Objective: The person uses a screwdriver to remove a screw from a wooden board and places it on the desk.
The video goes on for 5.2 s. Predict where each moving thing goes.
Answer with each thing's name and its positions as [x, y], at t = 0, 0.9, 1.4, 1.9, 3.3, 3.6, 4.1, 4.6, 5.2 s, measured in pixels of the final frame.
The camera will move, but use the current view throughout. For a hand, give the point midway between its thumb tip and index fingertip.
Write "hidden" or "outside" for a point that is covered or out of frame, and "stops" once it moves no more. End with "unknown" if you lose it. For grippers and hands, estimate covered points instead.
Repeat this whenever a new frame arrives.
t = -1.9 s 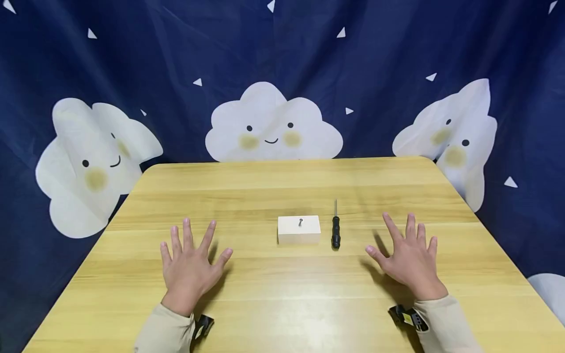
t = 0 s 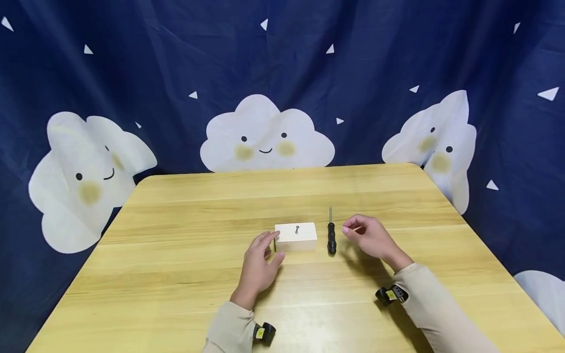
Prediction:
black-handled screwdriver: [331, 233] [331, 233] [332, 233] [341, 237] [347, 210] [348, 209] [351, 208] stops
pale wooden block: [296, 236] [293, 236] [293, 248] stops
small metal screw: [297, 229] [294, 229] [293, 242] stops
left hand: [279, 244] [277, 249] [274, 258] [274, 260] [274, 258] [276, 254] stops
right hand: [342, 231] [329, 246] [331, 247] [336, 248] [346, 210] [352, 204] [360, 195] [364, 192] [363, 189]

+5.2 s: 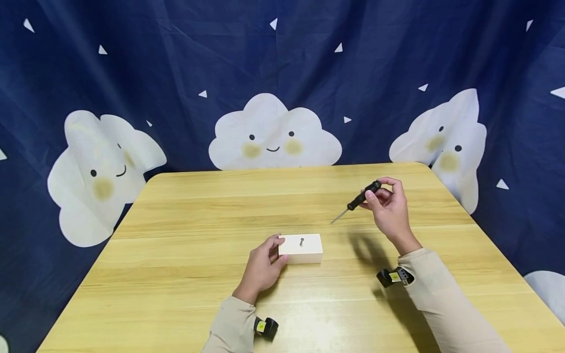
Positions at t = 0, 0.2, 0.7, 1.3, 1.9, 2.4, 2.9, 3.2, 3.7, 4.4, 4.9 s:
black-handled screwdriver: [357, 202] [355, 202] [351, 203] [346, 205] [338, 208] [330, 210] [328, 211] [326, 212] [322, 211] [318, 212] [315, 212]
right hand: [371, 187] [370, 187] [367, 187] [362, 189] [353, 191] [344, 193] [341, 194] [339, 194] [331, 196] [323, 197] [320, 196]

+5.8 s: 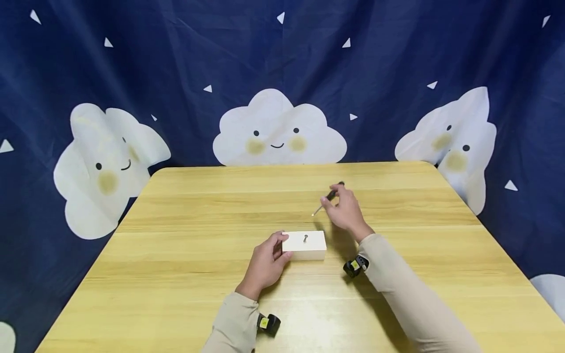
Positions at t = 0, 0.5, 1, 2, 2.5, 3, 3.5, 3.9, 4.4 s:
black-handled screwdriver: [329, 197] [324, 172] [322, 174] [342, 190] [350, 187] [347, 188] [341, 196] [334, 202] [326, 206]
right hand: [325, 191] [325, 189] [318, 175] [339, 179] [355, 171] [356, 173] [350, 181] [341, 190] [333, 195]

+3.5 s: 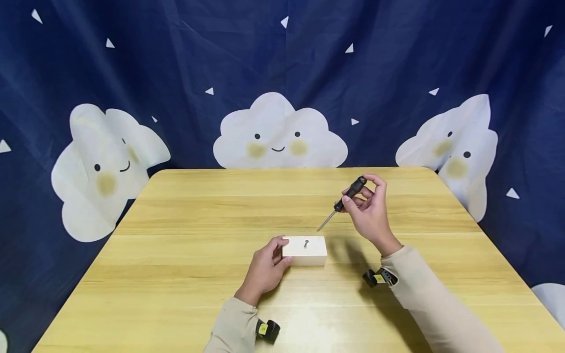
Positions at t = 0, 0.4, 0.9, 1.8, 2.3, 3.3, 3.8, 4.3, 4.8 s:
black-handled screwdriver: [344, 201] [337, 207] [329, 212] [326, 213] [325, 212] [321, 213] stops
right hand: [353, 186] [344, 195] [336, 201] [328, 201] [328, 202] [322, 200] [319, 202] stops

